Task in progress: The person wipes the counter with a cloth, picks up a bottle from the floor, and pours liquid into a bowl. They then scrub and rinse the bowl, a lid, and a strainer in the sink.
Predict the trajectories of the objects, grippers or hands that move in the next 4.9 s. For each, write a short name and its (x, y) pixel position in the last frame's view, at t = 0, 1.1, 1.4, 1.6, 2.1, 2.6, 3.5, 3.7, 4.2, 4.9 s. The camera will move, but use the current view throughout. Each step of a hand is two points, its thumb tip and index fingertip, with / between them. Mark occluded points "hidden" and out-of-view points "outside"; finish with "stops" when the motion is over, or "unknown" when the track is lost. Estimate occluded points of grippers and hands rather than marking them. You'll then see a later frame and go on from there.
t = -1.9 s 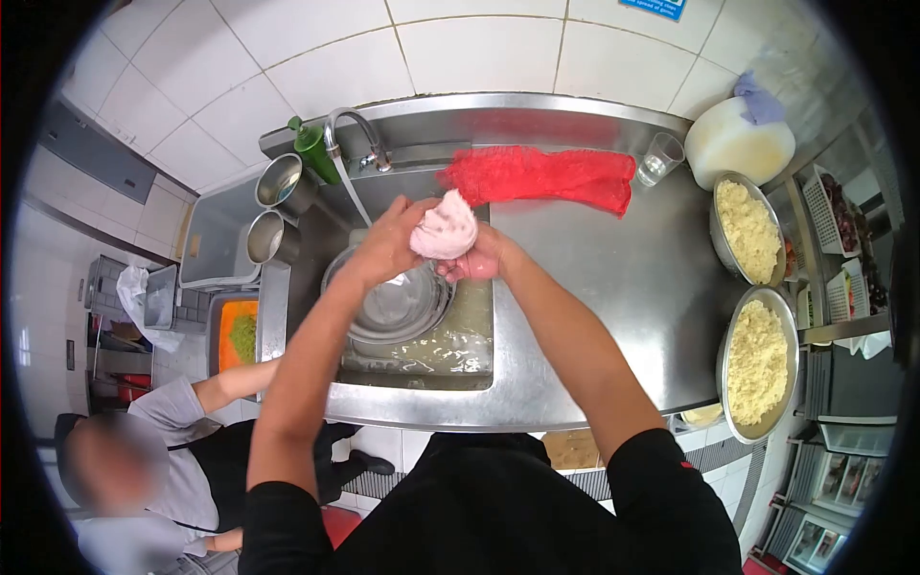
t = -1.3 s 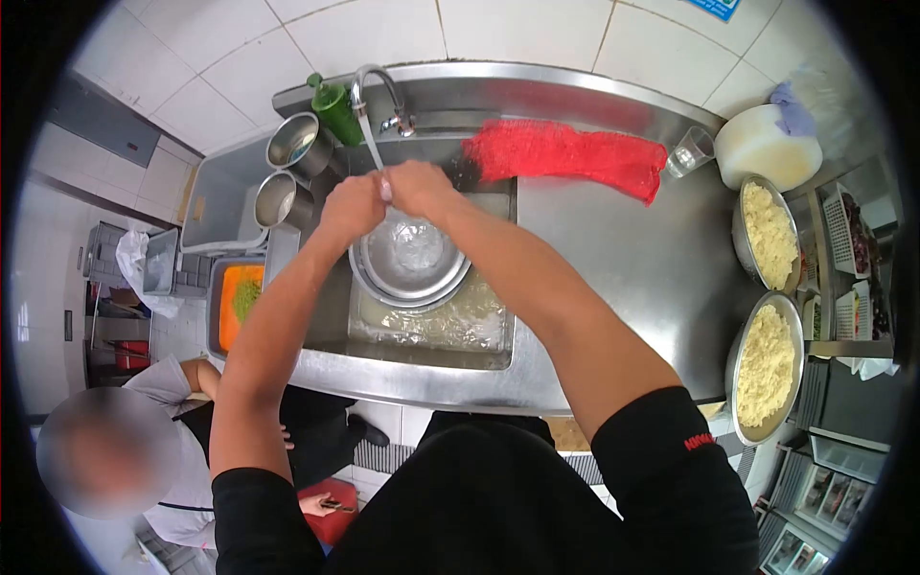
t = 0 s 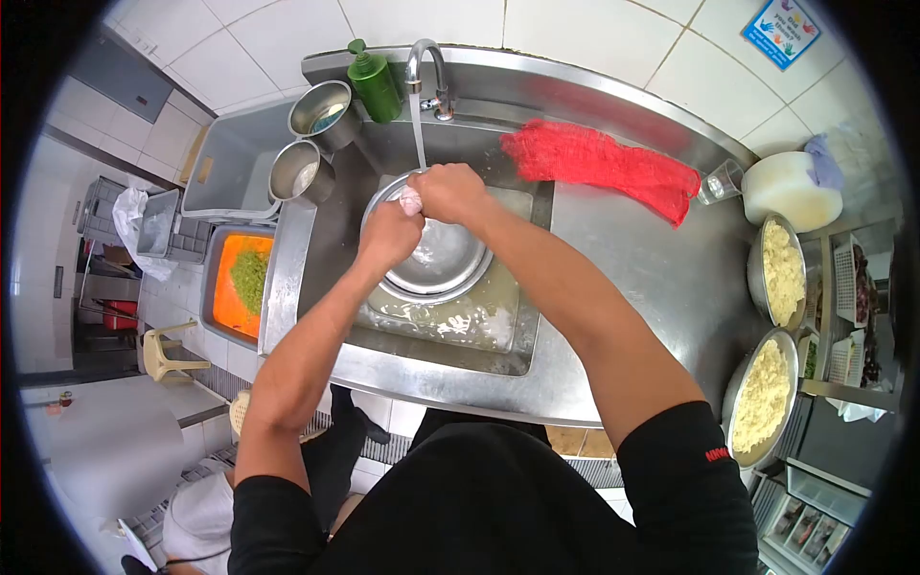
pink cloth: (410, 201) (426, 275) (630, 310) (705, 384) (610, 237) (681, 329) (697, 361) stops
left hand: (417, 216)/(408, 220) (410, 276)/(424, 291) (597, 375)/(609, 337) (607, 383)/(626, 344) (443, 350)/(429, 327) (457, 296)/(454, 289) (405, 236)/(408, 237) (399, 259)/(402, 262) (556, 313)/(556, 308) (654, 376)/(659, 356)
right hand: (426, 204)/(422, 192) (444, 292)/(451, 257) (626, 325)/(627, 312) (701, 384)/(708, 381) (619, 257)/(623, 243) (686, 330)/(695, 317) (442, 175)/(437, 177) (435, 195)/(434, 200) (615, 382)/(611, 383) (537, 464)/(535, 462)

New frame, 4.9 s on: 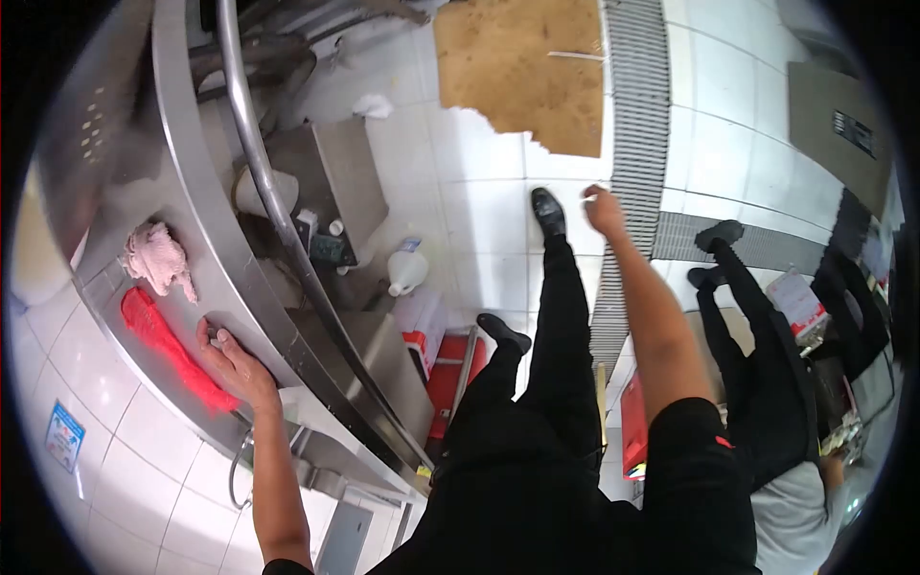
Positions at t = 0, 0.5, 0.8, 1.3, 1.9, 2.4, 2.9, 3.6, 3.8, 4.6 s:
bleach jug with blue label: (407, 269) (407, 269) (407, 269) (407, 269) (407, 269) (407, 269) (420, 262) (470, 277) (487, 365) outside
left hand: (221, 333)/(207, 321) (217, 334)/(207, 322) (217, 338)/(202, 327) (376, 452)/(367, 436) (462, 310)/(463, 310) (414, 280)/(407, 288) (410, 274)/(424, 276) (464, 298)/(466, 298) (484, 391)/(469, 379) unknown
right hand: (585, 200)/(585, 197) (514, 182)/(516, 179) (504, 179)/(504, 174) (631, 301)/(633, 296) (655, 318)/(654, 318) (658, 317)/(658, 318) (642, 317)/(642, 317) (613, 321)/(612, 320) (619, 344)/(619, 341) (677, 386)/(674, 382)

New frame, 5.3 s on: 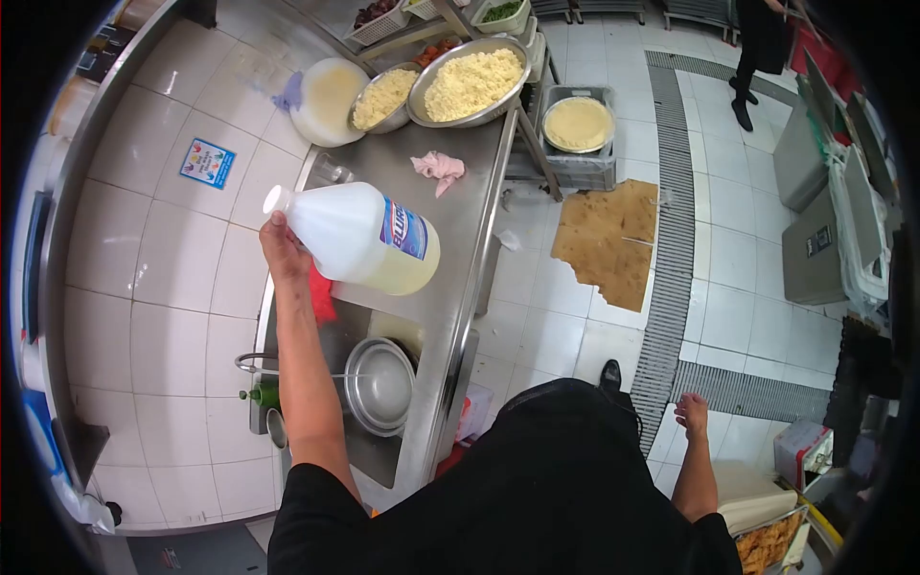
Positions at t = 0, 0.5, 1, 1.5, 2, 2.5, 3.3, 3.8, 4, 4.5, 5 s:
bleach jug with blue label: (359, 237) (379, 263) (391, 268) (378, 273) (466, 251) (610, 283) (535, 275) stops
left hand: (274, 212)/(297, 202) (309, 232)/(321, 244) (349, 228)/(356, 255) (325, 318)/(336, 318) (402, 334)/(405, 330) (468, 309)/(446, 287) (447, 349)/(428, 328) (469, 306)/(443, 289) stops
right hand: (684, 395)/(682, 397) (687, 401)/(685, 403) (666, 382)/(664, 386) (367, 286)/(381, 273) (449, 241)/(479, 247) (606, 296)/(616, 299) (536, 305)/(543, 301) (599, 331)/(603, 334) (635, 323)/(636, 326) (633, 336)/(634, 341) (606, 326)/(609, 332)

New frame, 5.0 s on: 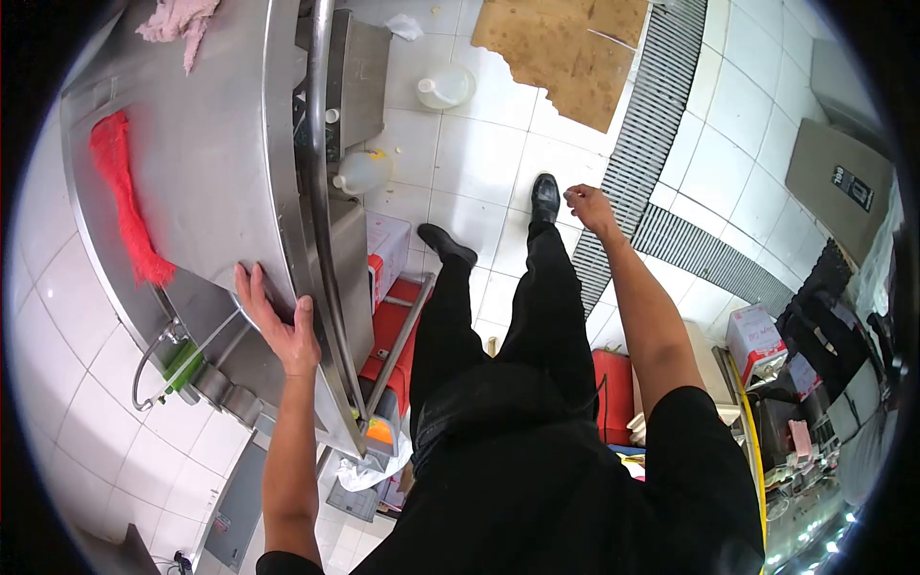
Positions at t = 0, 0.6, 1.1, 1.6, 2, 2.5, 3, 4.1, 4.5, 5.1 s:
dish soap jug with yellow label: (362, 172) (362, 172) (367, 168) (435, 161) (572, 135) outside (168, 534) (209, 381) (206, 370) (205, 369)
white soap jug cap: (339, 181) (339, 181) (338, 188) (403, 180) (437, 153) hidden (128, 530) hidden hidden (260, 440)
left hand: (306, 294)/(256, 266) (418, 197)/(402, 194) (370, 186)/(362, 195) (416, 190)/(412, 185) (466, 180)/(478, 161) (256, 406)/(87, 188) (107, 517)/(117, 483) (170, 374)/(170, 369) (212, 407)/(209, 398) (270, 416)/(268, 406)
right hand: (568, 194)/(570, 196) (630, 265)/(628, 270) (638, 302)/(637, 305) (608, 253)/(605, 253) (538, 230)/(539, 206) (485, 273)/(510, 201) (148, 519)/(146, 524) (194, 382)/(191, 369) (189, 373)/(190, 358) (182, 379)/(185, 366)

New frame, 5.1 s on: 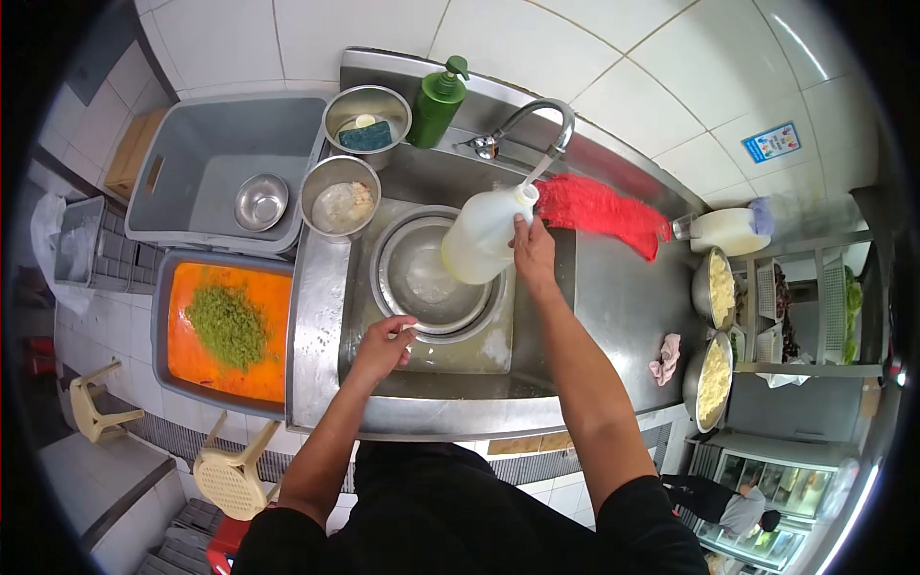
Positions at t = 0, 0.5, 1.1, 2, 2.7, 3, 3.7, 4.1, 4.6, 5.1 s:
dish soap jug with yellow label: (486, 237) (483, 245) (453, 211) (488, 85) (507, 74) (438, 148) (552, 266) (668, 410) (659, 494) (535, 453)
white soap jug cap: (410, 332) (405, 331) (389, 288) (388, 303) (401, 298) (342, 220) (493, 149) (693, 333) (683, 470) (552, 414)
left hand: (414, 332)/(417, 324) (407, 332)/(410, 323) (398, 296)/(393, 271) (401, 305)/(398, 284) (410, 305)/(412, 292) (351, 237)/(348, 204) (516, 134)/(500, 146) (694, 343)/(689, 332) (659, 449)/(674, 423) (560, 431)/(583, 413)
right hand: (517, 216)/(520, 229) (524, 215)/(523, 227) (414, 129)/(429, 127) (385, 101)/(382, 95) (384, 80)/(387, 82) (393, 67)/(396, 69) (530, 190)/(550, 198) (688, 371)/(685, 365) (671, 488)/(665, 485) (530, 446)/(532, 446)

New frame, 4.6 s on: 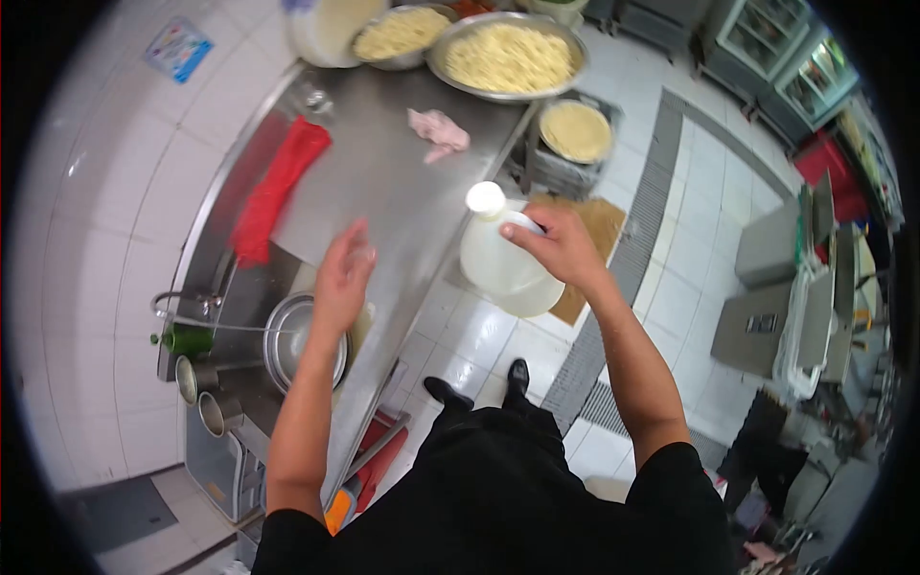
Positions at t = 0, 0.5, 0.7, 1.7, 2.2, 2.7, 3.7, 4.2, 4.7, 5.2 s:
dish soap jug with yellow label: (510, 259) (545, 304) (497, 293) (482, 257) hidden hidden hidden hidden hidden hidden
white soap jug cap: (486, 198) (481, 281) (480, 294) (472, 259) hidden hidden hidden hidden hidden hidden
small steel sponge bowl: (194, 378) (194, 378) (194, 378) (194, 378) (194, 378) (194, 378) (195, 373) (231, 345) (253, 337) (240, 338)
green scouring sponge: (197, 381) (197, 381) (197, 381) (197, 381) (197, 381) (197, 381) (198, 371) (234, 348) (256, 341) (250, 348)
left hand: (379, 269)/(362, 227) (418, 326)/(406, 294) (411, 331)/(398, 300) (345, 415)/(339, 420) (412, 333)/(401, 296) (253, 340)/(236, 345) (199, 364)/(205, 372) (241, 364)/(234, 364) (264, 359)/(254, 361) (253, 362)/(245, 368)
right hand: (503, 236)/(513, 236) (530, 309)/(534, 304) (490, 302)/(492, 300) (475, 269)/(488, 259) (475, 284)/(477, 278) (560, 340)/(562, 346) (195, 328)/(203, 332) (238, 328)/(249, 322) (265, 321)/(274, 319) (259, 348)/(238, 346)

